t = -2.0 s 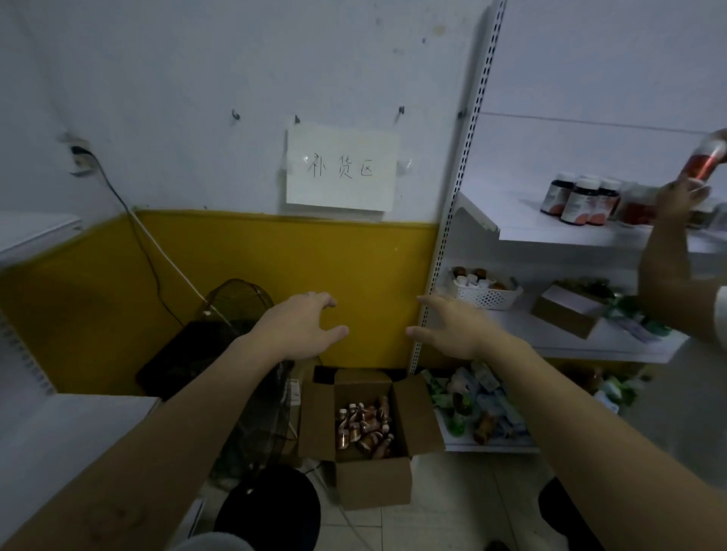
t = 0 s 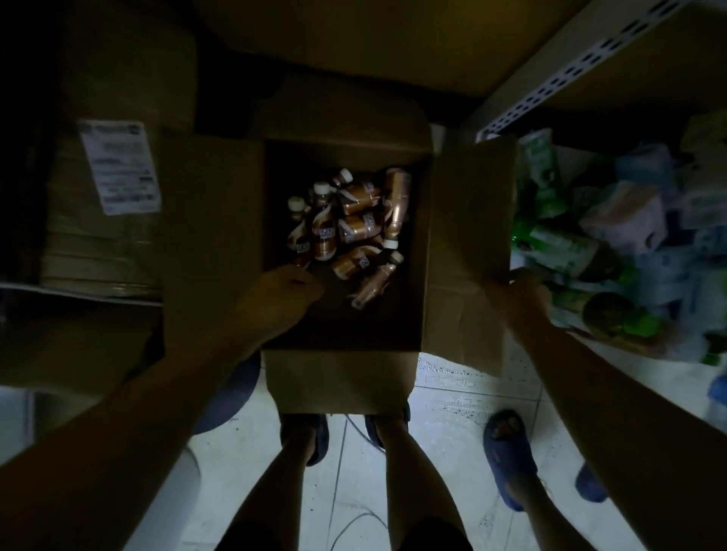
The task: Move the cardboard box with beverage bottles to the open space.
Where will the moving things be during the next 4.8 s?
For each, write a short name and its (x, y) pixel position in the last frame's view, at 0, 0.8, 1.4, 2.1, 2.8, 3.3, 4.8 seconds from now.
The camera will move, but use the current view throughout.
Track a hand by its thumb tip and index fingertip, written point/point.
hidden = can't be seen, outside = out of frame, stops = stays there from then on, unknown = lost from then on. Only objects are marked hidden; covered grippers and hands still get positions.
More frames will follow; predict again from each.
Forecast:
open cardboard box: (344, 256) (352, 255) (341, 358) outside outside outside outside
left hand: (323, 282)/(325, 286) (241, 274)/(223, 283) (111, 307)/(100, 302) unknown
right hand: (473, 274)/(499, 279) (413, 277)/(428, 293) (519, 429)/(513, 456) unknown

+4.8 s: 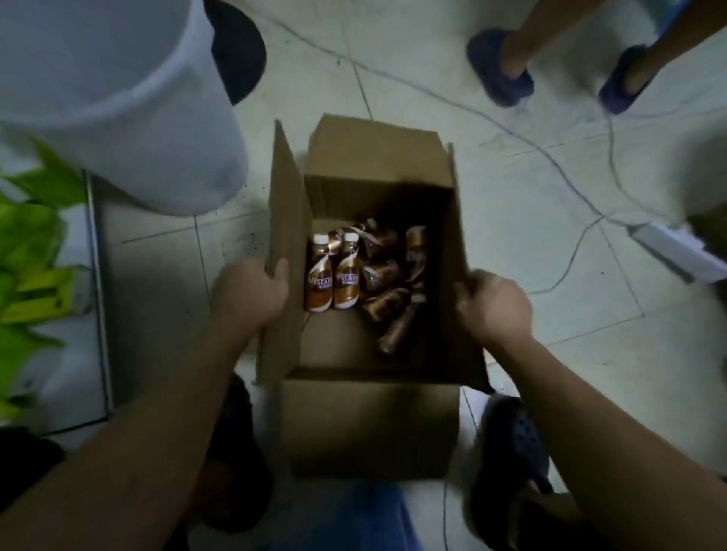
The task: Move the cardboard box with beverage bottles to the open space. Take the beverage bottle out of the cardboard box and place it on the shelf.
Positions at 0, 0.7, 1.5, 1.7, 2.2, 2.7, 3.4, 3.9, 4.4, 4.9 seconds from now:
brown Nescafe bottle: (319, 276) (319, 276) (320, 266) (323, 263) (324, 264) (344, 245) hidden hidden hidden hidden
brown Nescafe bottle: (399, 327) (399, 327) (395, 316) (394, 319) (399, 319) (404, 284) hidden hidden hidden hidden
left hand: (283, 260)/(270, 288) (340, 464)/(313, 391) (353, 300)/(307, 276) (348, 293)/(306, 270) (337, 280)/(312, 272) (358, 272)/(334, 241) unknown
right hand: (468, 284)/(470, 287) (437, 480)/(486, 378) (379, 313)/(390, 320) (376, 318)/(398, 321) (380, 326)/(407, 318) (379, 303)/(404, 274) unknown

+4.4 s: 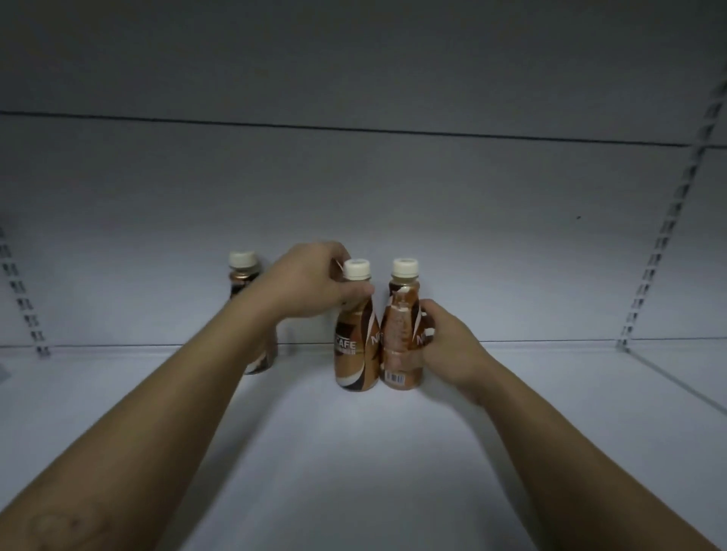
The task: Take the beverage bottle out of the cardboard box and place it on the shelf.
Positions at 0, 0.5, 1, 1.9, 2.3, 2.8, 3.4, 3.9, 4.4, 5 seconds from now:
brown Nescafe bottle: (357, 329) (299, 318) (292, 320) hidden hidden hidden hidden hidden (284, 306) (284, 306)
brown Nescafe bottle: (402, 327) (336, 313) (328, 312) hidden hidden hidden hidden hidden (345, 319) (345, 319)
brown Nescafe bottle: outside outside outside outside outside outside hidden hidden (519, 293) (379, 315)
brown Nescafe bottle: hidden hidden hidden hidden hidden hidden hidden hidden (580, 315) (420, 315)
left hand: (374, 288)/(357, 267) (315, 268)/(306, 251) (306, 274)/(309, 242) unknown
right hand: (393, 365)/(396, 314) (330, 343)/(346, 303) (315, 356)/(350, 315) unknown

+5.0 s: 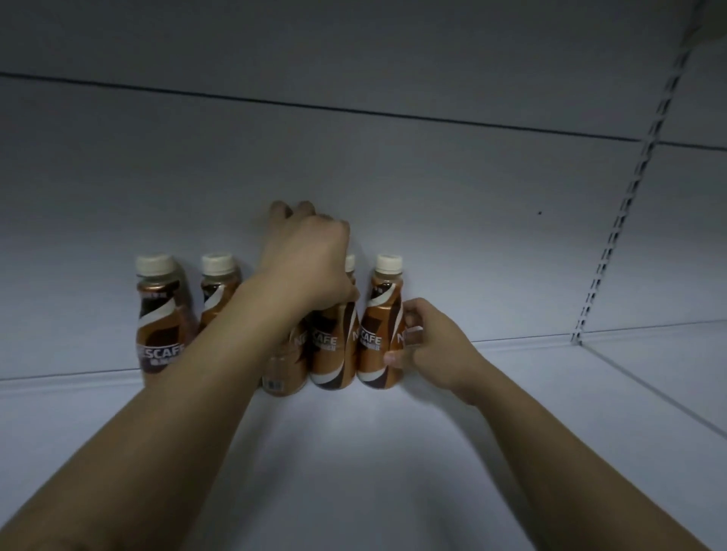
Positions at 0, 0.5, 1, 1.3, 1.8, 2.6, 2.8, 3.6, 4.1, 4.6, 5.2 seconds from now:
brown Nescafe bottle: (334, 327) (329, 330) (340, 305) stops
brown Nescafe bottle: (382, 324) (377, 321) (396, 340) stops
brown Nescafe bottle: hidden hidden hidden hidden hidden hidden outside hidden outside (468, 335) (428, 329)
brown Nescafe bottle: hidden hidden hidden hidden hidden hidden hidden hidden outside (512, 347) (466, 321)
left hand: (362, 283)/(341, 250) (353, 292)/(338, 247) (598, 376)/(586, 298) outside unknown
right hand: (386, 363)/(390, 317) (374, 371)/(387, 320) (622, 412)/(655, 314) outside unknown

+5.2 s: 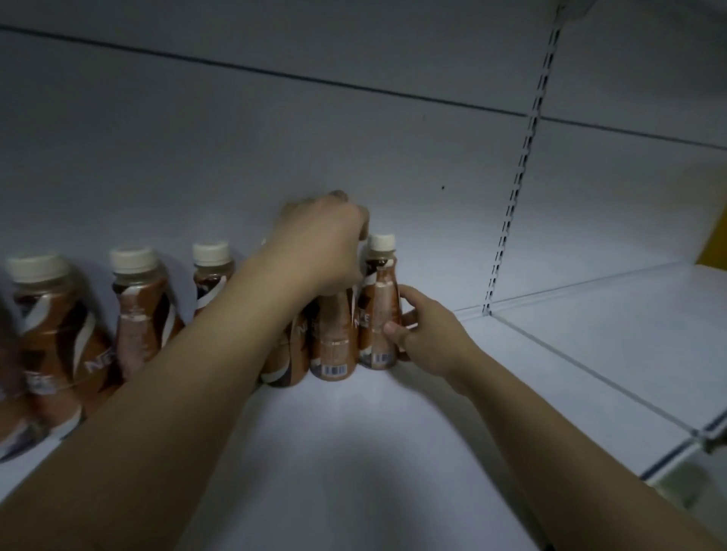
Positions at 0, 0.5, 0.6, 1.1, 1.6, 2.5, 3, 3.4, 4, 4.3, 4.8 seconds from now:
brown Nescafe bottle: (334, 318) (334, 318) (335, 316) (333, 317) (334, 302) stops
brown Nescafe bottle: outside outside outside outside outside outside outside outside outside outside (663, 324)
left hand: (355, 262)/(358, 229) (354, 253)/(366, 229) (355, 258)/(367, 230) (366, 261)/(363, 227) outside outside outside outside outside outside (708, 377)/(659, 305)
right hand: (385, 322)/(382, 288) (386, 325)/(381, 287) (384, 328)/(382, 290) (376, 346)/(411, 297) (710, 394)/outside outside outside outside outside outside outside

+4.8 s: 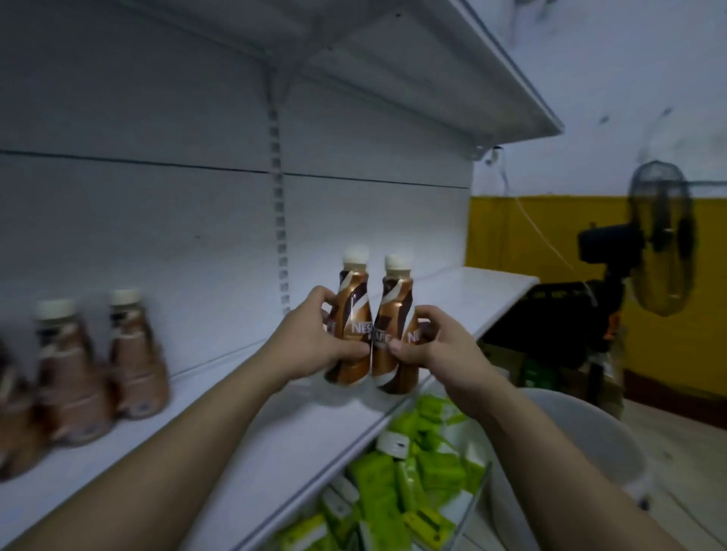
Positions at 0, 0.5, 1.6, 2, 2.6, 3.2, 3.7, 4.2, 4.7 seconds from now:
brown Nescafe bottle: (351, 318) (242, 347) (187, 345) (182, 336) stops
brown Nescafe bottle: (395, 326) (289, 341) (229, 325) stops
left hand: (370, 349)/(347, 305) (256, 312)/(248, 279) (189, 295)/(163, 268) (55, 314)/(28, 264) outside outside outside outside outside
right hand: (387, 349)/(397, 320) (281, 368)/(290, 332) (218, 350)/(241, 324) (159, 329)/(187, 277) outside outside outside outside outside

